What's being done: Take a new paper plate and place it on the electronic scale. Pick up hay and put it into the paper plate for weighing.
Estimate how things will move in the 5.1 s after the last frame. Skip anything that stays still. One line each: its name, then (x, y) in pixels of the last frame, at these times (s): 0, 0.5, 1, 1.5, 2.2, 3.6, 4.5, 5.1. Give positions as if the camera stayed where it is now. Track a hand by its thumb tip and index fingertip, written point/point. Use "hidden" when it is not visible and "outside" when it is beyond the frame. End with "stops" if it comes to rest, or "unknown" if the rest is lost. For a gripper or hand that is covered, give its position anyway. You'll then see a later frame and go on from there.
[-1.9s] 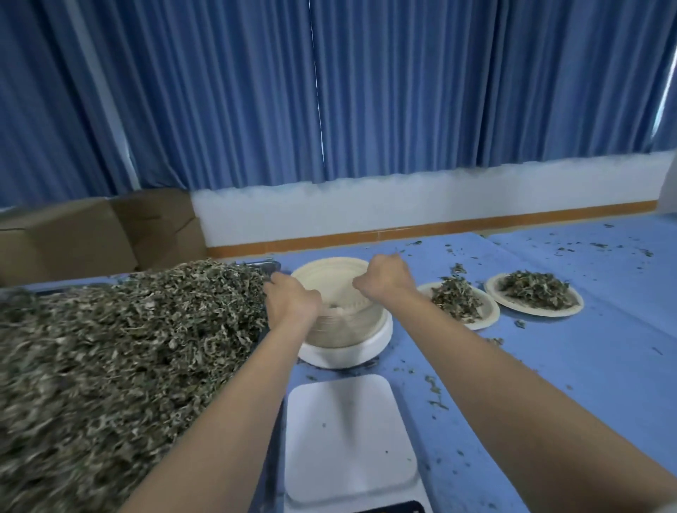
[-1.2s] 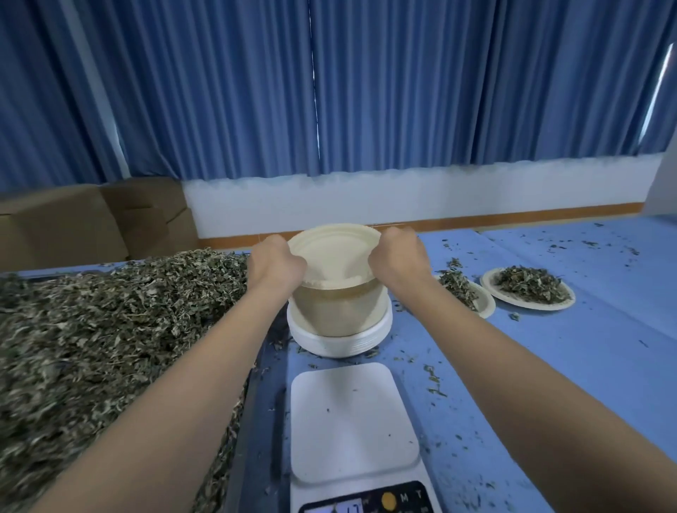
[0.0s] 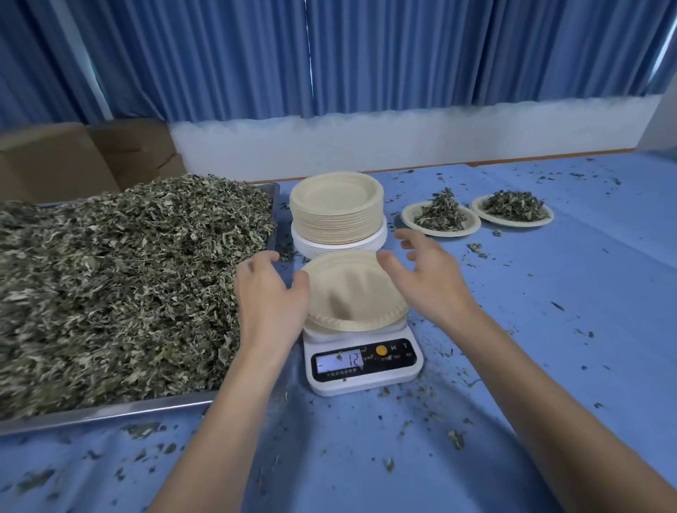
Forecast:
handful of hay: hidden hidden (146, 334) (115, 284) (349, 263) (342, 291) stops
pinch of hay: hidden hidden hidden hidden hidden hidden (289, 230) (175, 282)
left hand: (294, 269)/(272, 249) (227, 282)/(217, 265) (138, 320)/(128, 307) (106, 274)/(114, 256) (331, 242)/(342, 237) (268, 255)/(294, 242) (255, 236)/(273, 229) (139, 277)/(168, 262)
right hand: (381, 247)/(394, 227) (279, 266)/(282, 242) (133, 373)/(159, 314) (148, 277)/(154, 256) (342, 226)/(336, 231) (303, 262)/(305, 257) (280, 233)/(273, 214) (142, 297)/(152, 275)

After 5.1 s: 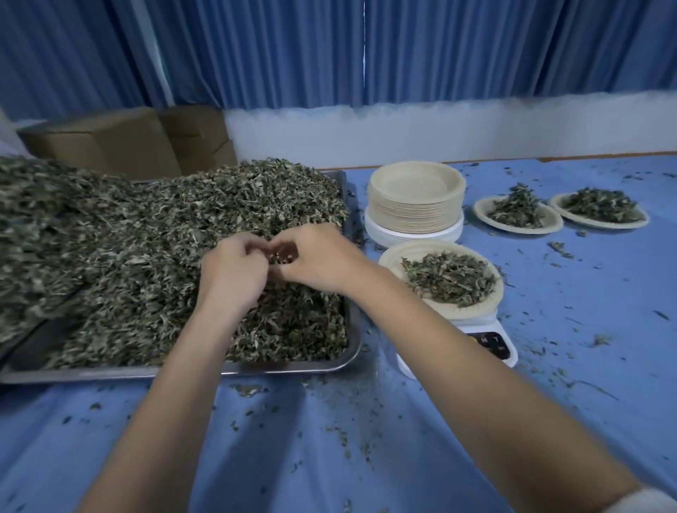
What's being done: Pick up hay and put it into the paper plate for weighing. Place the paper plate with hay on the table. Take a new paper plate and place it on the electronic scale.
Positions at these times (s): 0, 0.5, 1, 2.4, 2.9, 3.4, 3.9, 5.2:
beige paper plate: (440, 279) (440, 279) (440, 279) (593, 247) (569, 268) stops
beige paper plate: (417, 183) (417, 183) (417, 183) (417, 183) (417, 183) (417, 183) (418, 180) (443, 274)
handful of hay: (447, 277) (447, 277) (447, 277) (603, 246) (574, 266) stops
left hand: (248, 250)/(270, 238) (252, 266)/(280, 257) (261, 272)/(284, 261) (547, 225)/(529, 220) (528, 251)/(513, 248) (479, 185)/(467, 167) (389, 188)/(368, 183) (385, 275)/(378, 273)
right hand: (257, 269)/(259, 249) (280, 277)/(254, 259) (288, 281)/(263, 267) (633, 206)/(632, 204) (595, 231)/(595, 228) (490, 171)/(488, 162) (448, 180)/(450, 169) (491, 271)/(485, 262)

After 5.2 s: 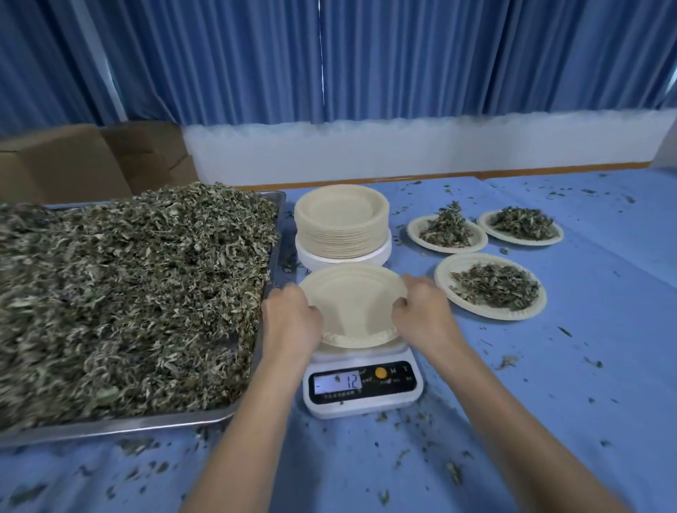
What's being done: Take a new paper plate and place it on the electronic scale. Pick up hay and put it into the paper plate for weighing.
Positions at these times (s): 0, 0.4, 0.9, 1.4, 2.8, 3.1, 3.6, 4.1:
handful of hay: hidden hidden hidden hidden hidden (190, 297) (163, 297) (163, 270)
left hand: (300, 305)/(296, 303) (311, 294)/(280, 271) (298, 283)/(280, 259) (283, 278)/(267, 256) (263, 292)/(252, 269) (167, 307)/(146, 288) (134, 284)/(128, 275) (119, 246)/(140, 230)
right hand: (405, 297)/(403, 287) (385, 278)/(406, 257) (373, 276)/(391, 251) (352, 279)/(360, 241) (300, 311)/(317, 232) (184, 322)/(201, 261) (135, 321)/(141, 277) (140, 236)/(134, 251)

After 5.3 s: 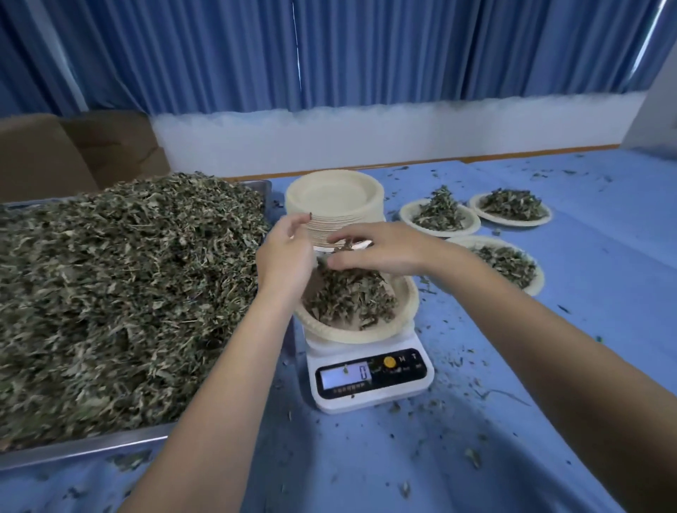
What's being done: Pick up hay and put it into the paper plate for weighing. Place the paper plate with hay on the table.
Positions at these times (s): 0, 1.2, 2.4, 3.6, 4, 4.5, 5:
beige paper plate: (357, 300) (357, 300) (357, 300) (359, 289) (518, 243) (574, 244) (568, 249)
handful of hay: (351, 294) (351, 294) (351, 294) (358, 288) (517, 242) (574, 245) (567, 248)
pinch of hay: hidden (345, 248) (258, 229) hidden hidden hidden hidden
left hand: (300, 225)/(313, 213) (289, 236)/(306, 225) (226, 221)/(247, 218) (314, 251)/(305, 240) (482, 210)/(473, 215) (545, 222)/(525, 220) (558, 222)/(531, 220)
right hand: (324, 256)/(323, 238) (334, 244)/(339, 230) (238, 209)/(247, 195) (366, 246)/(380, 236) (532, 199)/(532, 200) (581, 207)/(576, 215) (587, 207)/(586, 208)

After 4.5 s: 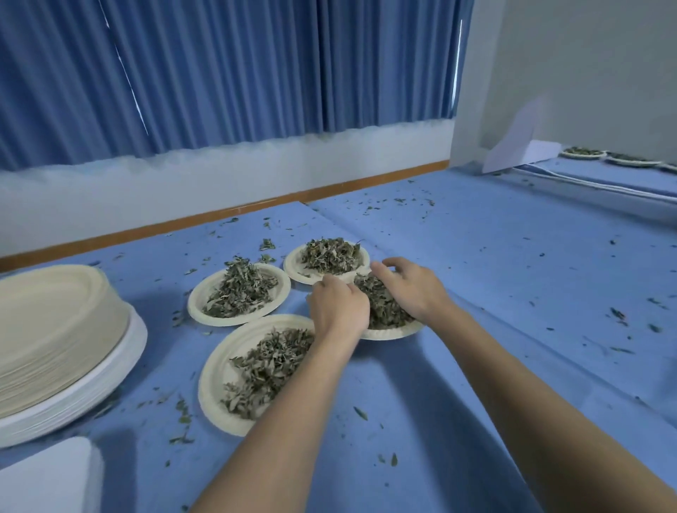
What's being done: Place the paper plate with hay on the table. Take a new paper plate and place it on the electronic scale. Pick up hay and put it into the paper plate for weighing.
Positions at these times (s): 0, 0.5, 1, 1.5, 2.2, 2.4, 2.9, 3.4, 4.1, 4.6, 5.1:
beige paper plate: (26, 314) (26, 314) (26, 314) (26, 314) outside outside outside outside stops
left hand: (341, 285)/(328, 281) (355, 281)/(335, 280) (220, 302)/(213, 298) outside outside outside outside outside outside outside unknown
right hand: (373, 261)/(381, 264) (380, 259)/(388, 255) (219, 281)/(233, 271) outside/(23, 285) (98, 280)/(71, 289) (93, 267)/(57, 276) (67, 465)/(82, 451) outside/(80, 391) outside outside unknown

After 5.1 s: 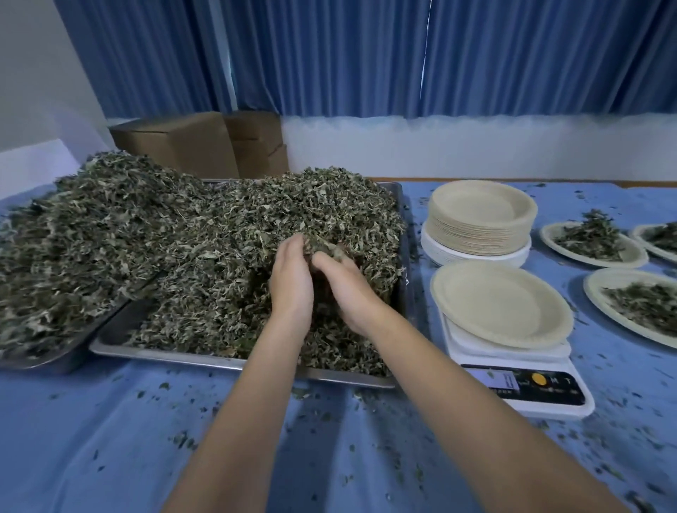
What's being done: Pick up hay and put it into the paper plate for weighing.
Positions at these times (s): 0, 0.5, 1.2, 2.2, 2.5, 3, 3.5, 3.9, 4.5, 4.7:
handful of hay: (318, 259) (332, 258) (502, 291) (499, 297) stops
pinch of hay: hidden hidden hidden hidden hidden (342, 269) (516, 239) (509, 228) hidden hidden
left hand: (297, 235)/(308, 232) (307, 228)/(324, 226) (465, 247)/(481, 230) (425, 238)/(447, 225) (336, 257)/(356, 244) (327, 244)/(346, 241) (504, 220)/(522, 221) (493, 202)/(520, 200) (344, 260)/(358, 255) (370, 242)/(388, 235)
right hand: (300, 257)/(298, 248) (333, 244)/(319, 239) (488, 256)/(477, 248) (484, 243)/(467, 239) (335, 327)/(346, 300) (345, 269)/(333, 241) (516, 245)/(501, 225) (507, 223)/(493, 200) (344, 281)/(341, 265) (375, 265)/(367, 244)

